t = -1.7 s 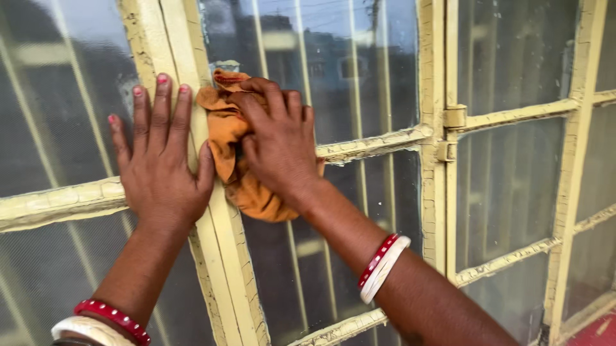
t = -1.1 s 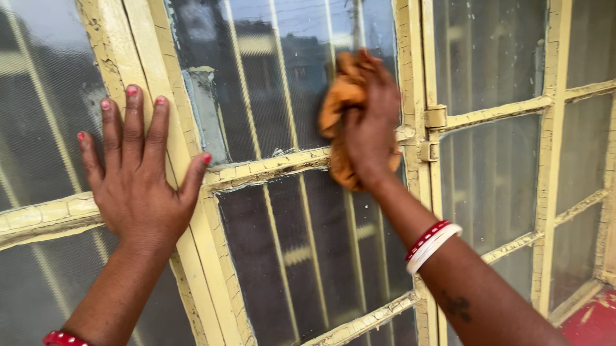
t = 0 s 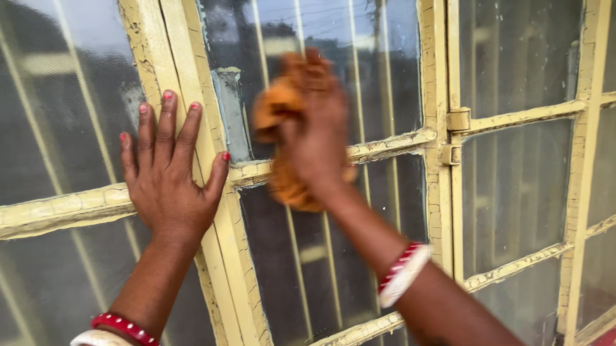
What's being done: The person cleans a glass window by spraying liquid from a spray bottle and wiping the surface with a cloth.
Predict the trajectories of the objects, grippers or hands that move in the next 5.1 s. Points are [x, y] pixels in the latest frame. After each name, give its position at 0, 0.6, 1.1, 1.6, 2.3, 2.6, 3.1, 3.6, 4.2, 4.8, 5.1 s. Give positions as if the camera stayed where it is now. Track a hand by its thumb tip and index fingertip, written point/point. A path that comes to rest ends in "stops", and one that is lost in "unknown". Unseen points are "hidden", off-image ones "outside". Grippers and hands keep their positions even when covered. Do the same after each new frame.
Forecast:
orange cloth: [294, 130] [361, 127] [317, 157] [288, 182] [374, 171] [266, 192] [362, 180] [289, 202] [370, 196] [305, 219] [277, 241]
left hand: [225, 155]/[197, 109] [228, 157]/[200, 111] [225, 155]/[199, 109] [227, 177]/[208, 133] [232, 180]/[213, 139] [229, 185]/[211, 137] [232, 179]/[213, 139] [231, 181]/[212, 140] [234, 186]/[213, 149] [232, 193]/[212, 155] [232, 194]/[213, 158]
right hand: [291, 118]/[301, 69] [360, 107]/[360, 73] [320, 138]/[315, 103] [284, 169]/[271, 145] [376, 148]/[373, 126] [261, 179]/[250, 156] [361, 165]/[359, 138] [282, 196]/[281, 160] [375, 179]/[375, 148] [302, 215]/[300, 173] [273, 234]/[250, 203]

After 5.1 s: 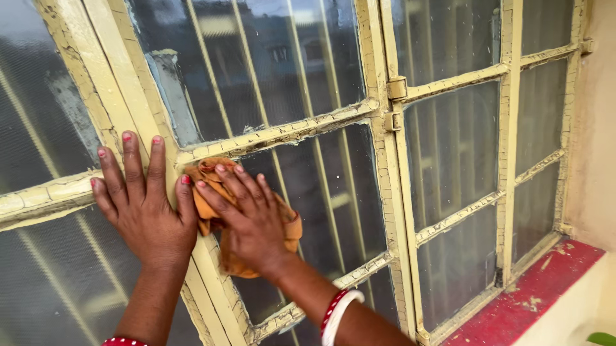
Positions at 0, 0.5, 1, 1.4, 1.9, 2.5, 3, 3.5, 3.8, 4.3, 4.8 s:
orange cloth: [236, 216] [356, 177] [269, 206] [249, 225] [340, 201] [289, 218] [276, 223] [343, 205] [250, 213] [290, 202] [350, 203]
left hand: [184, 176]/[159, 141] [191, 189]/[165, 154] [191, 190]/[167, 156] [191, 191]/[166, 157] [194, 195]/[170, 161] [193, 195]/[169, 162] [193, 198]/[170, 163] [199, 209]/[178, 176] [198, 210]/[176, 176] [202, 219]/[179, 186] [206, 226]/[183, 194]
right hand: [232, 211]/[204, 182] [355, 165]/[358, 136] [263, 202]/[254, 167] [249, 218]/[219, 196] [343, 188]/[343, 162] [285, 210]/[282, 179] [277, 210]/[261, 188] [345, 192]/[347, 161] [245, 210]/[234, 175] [296, 189]/[281, 161] [354, 196]/[352, 163]

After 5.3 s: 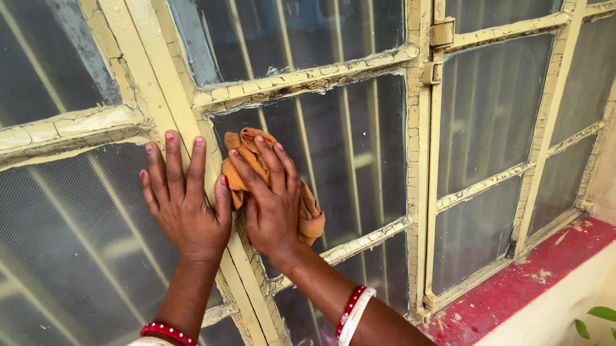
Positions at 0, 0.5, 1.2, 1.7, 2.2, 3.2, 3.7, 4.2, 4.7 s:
orange cloth: [265, 185] [347, 153] [275, 180] [322, 182] [370, 183] [109, 224] [108, 218] [15, 205] [23, 224]
left hand: [222, 176]/[200, 140] [228, 183]/[206, 149] [226, 185]/[206, 150] [230, 194]/[211, 161] [231, 196]/[213, 161] outside outside outside [30, 241]/outside
right hand: [257, 186]/[237, 153] [351, 139]/[348, 110] [273, 179]/[258, 144] [326, 174]/[309, 149] [367, 176]/[360, 143] [105, 223]/[42, 197] [113, 208]/[47, 182] [20, 181]/outside [95, 133]/[50, 97]

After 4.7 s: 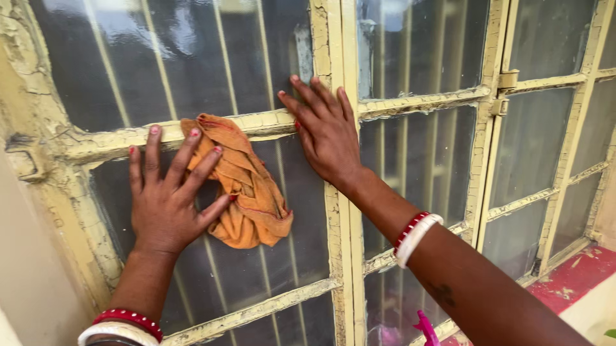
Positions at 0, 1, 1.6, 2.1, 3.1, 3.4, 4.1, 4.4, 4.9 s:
orange cloth: [236, 183] [188, 175] [151, 170] [271, 133] [187, 159] [131, 169] [219, 204] [145, 213] [243, 215]
left hand: [232, 197]/[218, 147] [216, 173]/[167, 131] [169, 165]/[118, 128] [263, 115]/[262, 74] [207, 148]/[202, 107] [154, 157]/[117, 121] [251, 200]/[255, 169] [171, 197]/[147, 167] [273, 208]/[273, 173]
right hand: [294, 122]/[277, 94] [291, 134]/[283, 100] [294, 132]/[284, 100] [296, 131]/[288, 101] [297, 131]/[286, 100] [296, 130]/[286, 100] [300, 133]/[288, 102] [306, 143]/[295, 111] [308, 144]/[297, 114]

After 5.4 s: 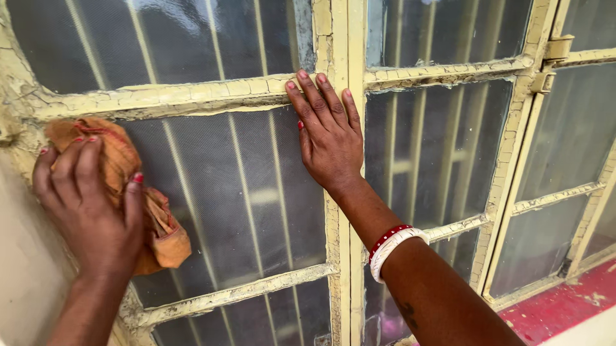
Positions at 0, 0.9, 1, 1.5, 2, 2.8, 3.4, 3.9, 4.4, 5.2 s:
orange cloth: [120, 195] [145, 196] [150, 194] [244, 205] [142, 174] [240, 187] [142, 190] [263, 191] [167, 197] [227, 188]
left hand: [148, 179]/[108, 145] [165, 191]/[138, 152] [157, 185]/[126, 153] [263, 210]/[257, 162] [152, 162]/[123, 131] [260, 197]/[264, 157] [169, 196]/[132, 164] [282, 199]/[277, 160] [189, 202]/[170, 166] [256, 191]/[240, 154]

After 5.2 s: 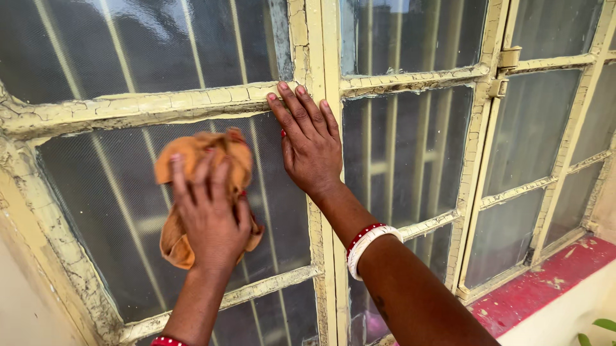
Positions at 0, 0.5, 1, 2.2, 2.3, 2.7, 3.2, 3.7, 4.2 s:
orange cloth: [207, 195] [119, 207] [144, 195] [181, 198] [212, 197] [212, 227] [183, 202] [236, 208] [148, 222]
left hand: [237, 196]/[219, 160] [146, 209]/[112, 182] [177, 196]/[137, 171] [210, 202]/[178, 178] [242, 204]/[217, 170] [229, 236]/[220, 203] [209, 206]/[178, 181] [256, 215]/[246, 181] [174, 222]/[139, 201]
right hand: [290, 129]/[271, 95] [287, 130]/[270, 97] [273, 148]/[269, 114] [280, 152]/[270, 119] stops

